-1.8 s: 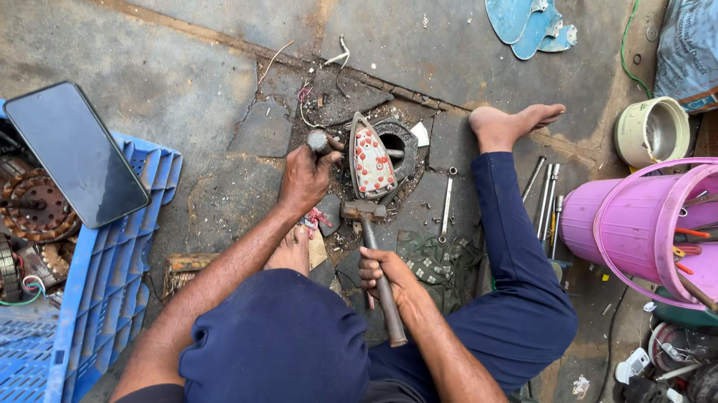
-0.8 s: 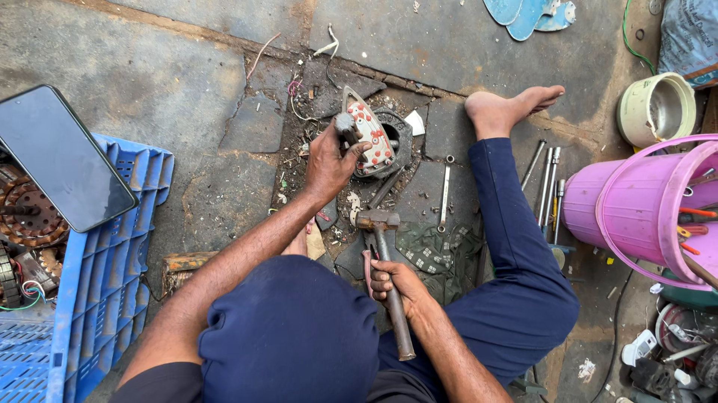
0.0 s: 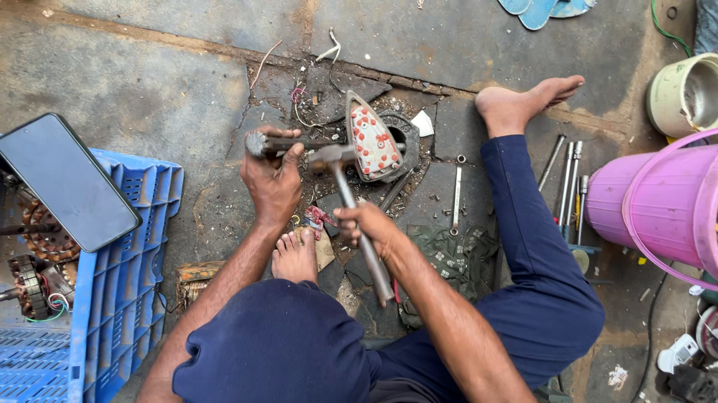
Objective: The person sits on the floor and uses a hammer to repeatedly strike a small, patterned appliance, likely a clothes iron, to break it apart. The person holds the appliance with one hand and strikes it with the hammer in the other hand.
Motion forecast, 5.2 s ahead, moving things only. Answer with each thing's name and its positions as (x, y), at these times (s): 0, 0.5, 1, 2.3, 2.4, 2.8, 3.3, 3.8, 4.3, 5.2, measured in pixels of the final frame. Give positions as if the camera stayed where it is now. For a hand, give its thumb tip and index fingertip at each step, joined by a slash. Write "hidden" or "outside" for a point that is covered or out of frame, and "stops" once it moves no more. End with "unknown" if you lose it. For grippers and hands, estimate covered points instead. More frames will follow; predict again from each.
steel hammer: (350, 207) (373, 247) (396, 281) (398, 285) (398, 285) (469, 252) (457, 228) (500, 272) (483, 271) (449, 250)
metal chisel: (286, 144) (313, 150) (382, 147) (392, 158) (392, 159) (395, 167) (396, 172) (390, 148) (397, 160) (393, 145)
left hand: (300, 144)/(283, 134) (331, 154)/(316, 142) (382, 162)/(382, 134) (390, 175)/(396, 145) (390, 175)/(396, 146) (381, 179)/(398, 155) (404, 183)/(416, 164) (388, 162)/(393, 143) (393, 173)/(404, 141) (389, 183)/(414, 163)
right hand: (338, 214)/(343, 213) (360, 263)/(371, 264) (383, 294)/(387, 293) (385, 294)/(391, 293) (386, 294)/(392, 293) (456, 282)/(458, 287) (465, 261)/(470, 271) (500, 287)/(475, 293) (488, 287)/(464, 294) (451, 268)/(451, 271)

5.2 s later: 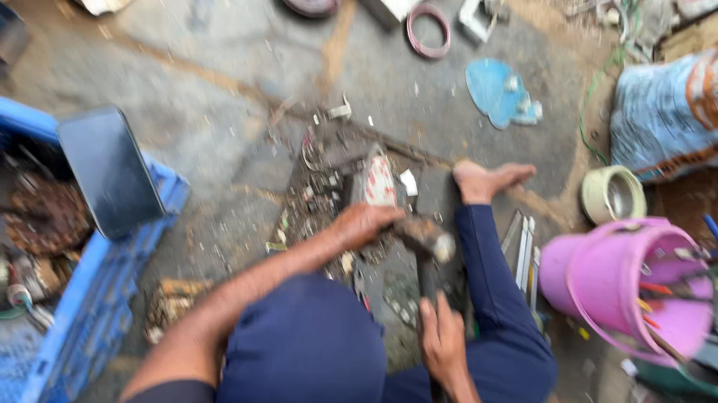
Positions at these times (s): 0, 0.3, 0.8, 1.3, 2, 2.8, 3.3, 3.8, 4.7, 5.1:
steel hammer: (427, 282) (466, 293) (423, 276) (419, 315) (362, 257) (369, 309) (432, 299) (469, 275) (445, 306) (636, 389)
metal chisel: (387, 189) (387, 185) (396, 205) (377, 180) (348, 173) (388, 187) (395, 198) (404, 206) (390, 190) (398, 204)
left hand: (378, 222)/(403, 206) (385, 202)/(388, 181) (384, 215)/(399, 199) (381, 193)/(381, 179) (361, 182)/(358, 173) (382, 198)/(393, 174) (379, 207)/(399, 186) (384, 216)/(406, 197) (382, 201)/(395, 179) (383, 210)/(401, 194)
right hand: (428, 297)/(427, 303) (468, 313)/(448, 313) (423, 302)/(420, 310) (418, 318)/(406, 333) (354, 250)/(356, 252) (358, 309)/(360, 314) (418, 321)/(422, 323) (459, 283)/(452, 292) (450, 312)/(430, 322) (609, 366)/(566, 332)

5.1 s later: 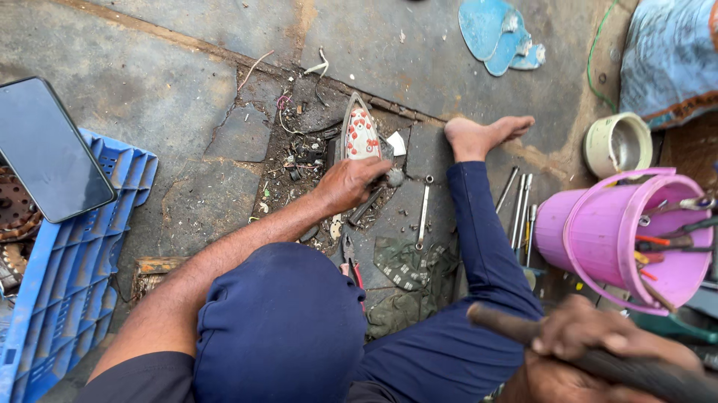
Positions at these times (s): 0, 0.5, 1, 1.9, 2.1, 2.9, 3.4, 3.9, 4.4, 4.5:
steel hammer: (634, 369) (440, 266) (437, 276) (442, 268) (443, 266) (618, 361) (501, 281) (449, 258) (460, 272) (457, 271)
metal chisel: (388, 177) (384, 166) (391, 160) (389, 159) (388, 160) (403, 175) (400, 174) (385, 167) (380, 150) (380, 151)
left hand: (372, 183)/(390, 166) (379, 176)/(387, 155) (386, 172)/(397, 152) (384, 171)/(396, 146) (386, 173)/(395, 147) (378, 183)/(404, 164) (384, 180)/(404, 163) (385, 175)/(397, 153) (379, 162)/(383, 134) (381, 164)/(382, 135)
right hand: (606, 346)/(561, 310) (445, 274)/(424, 283) (442, 281)/(422, 291) (445, 280)/(423, 290) (447, 278)/(425, 289) (549, 288)/(523, 271) (485, 302)/(466, 290) (449, 259)/(442, 259) (464, 276)/(443, 285) (462, 277)/(441, 285)

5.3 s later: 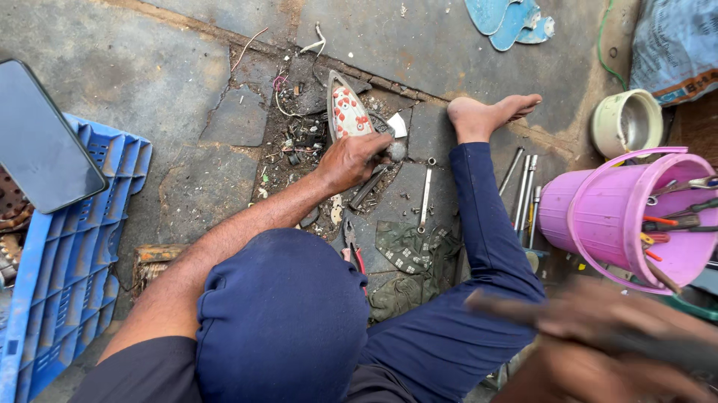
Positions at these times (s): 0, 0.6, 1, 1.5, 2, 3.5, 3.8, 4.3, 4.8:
steel hammer: (634, 341) (583, 271) (441, 240) (423, 226) (396, 187) (418, 234) (420, 236) (421, 243) (601, 266)
metal chisel: (389, 150) (390, 157) (390, 159) (350, 109) (334, 108) (383, 132) (382, 129) (383, 134) (399, 154)
left hand: (378, 160)/(389, 147) (378, 151)/(393, 142) (373, 162)/(392, 143) (366, 125)/(360, 121) (349, 123)/(344, 118) (389, 150)/(387, 129) (390, 148)/(388, 124) (389, 151)/(389, 126) (391, 160)/(398, 148)
right hand: (588, 302)/(547, 274) (530, 277)/(510, 269) (436, 236)/(422, 234) (404, 231)/(412, 242) (382, 200)/(394, 202) (396, 245)/(403, 245) (398, 249)/(406, 253) (400, 253)/(409, 260) (543, 280)/(526, 260)

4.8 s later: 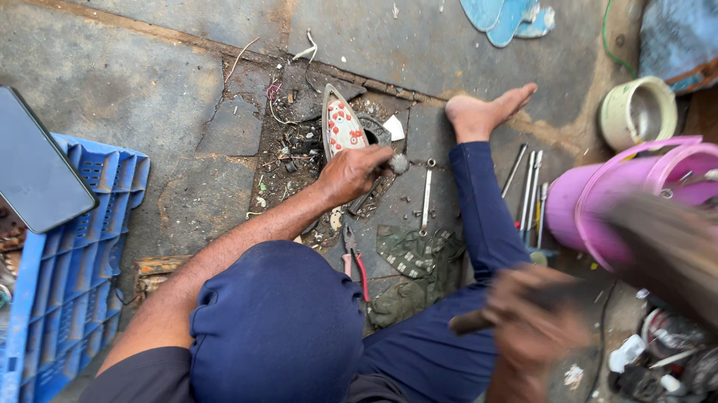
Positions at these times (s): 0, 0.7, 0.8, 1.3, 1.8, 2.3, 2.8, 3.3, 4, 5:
steel hammer: (595, 289) (489, 252) (650, 319) (433, 239) (403, 251) (403, 226) (393, 226) (393, 226) (406, 231) (406, 233)
metal chisel: (390, 163) (391, 151) (393, 156) (351, 142) (293, 193) (293, 215) (284, 235) (285, 235) (317, 165) (386, 132)
iron soleplate with red spots: (343, 128) (343, 128) (343, 128) (343, 128) (343, 128) (343, 128) (359, 50) (340, 76) (362, 108) (362, 108)
left hand: (383, 170)/(389, 157) (379, 162)/(389, 151) (382, 164)/(389, 153) (369, 164)/(371, 148) (315, 199)/(315, 192) (296, 208)/(297, 208) (281, 224)/(282, 220) (282, 223)/(283, 220) (334, 180)/(329, 172) (385, 149)/(387, 129)
right hand: (538, 297)/(521, 275) (504, 282)/(483, 284) (612, 353)/(573, 324) (437, 257)/(426, 268) (395, 236)/(396, 251) (397, 202)/(418, 200) (389, 78)/(391, 82) (367, 113)/(377, 95) (395, 232)/(416, 231) (396, 233)/(399, 230)

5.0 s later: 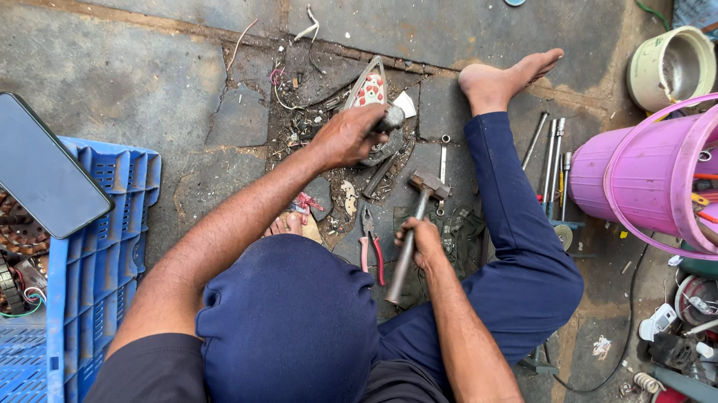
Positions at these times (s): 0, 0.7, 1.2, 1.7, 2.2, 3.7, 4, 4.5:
steel hammer: (415, 222) (645, 293) (457, 223) (435, 248) (439, 248) (446, 203) (432, 235) (405, 252)
metal chisel: (387, 120) (390, 128) (375, 122) (387, 118) (389, 123) (370, 104) (342, 96) (321, 113)
iron soleplate with red spots: (368, 95) (368, 95) (368, 95) (368, 95) (368, 95) (368, 95) (353, 113) (352, 112)
left hand: (387, 137)/(388, 116) (376, 143)/(391, 117) (373, 138)/(373, 126) (390, 137)/(390, 112) (391, 142)/(390, 119) (373, 134)/(374, 115) (361, 114)/(350, 110) (337, 135)/(311, 114)
right hand: (406, 222)/(409, 218) (576, 246)/(557, 218) (446, 224)/(447, 239) (426, 242)/(424, 256) (428, 246)/(427, 260) (446, 222)/(447, 227) (424, 230)/(423, 242) (392, 241)/(398, 248)

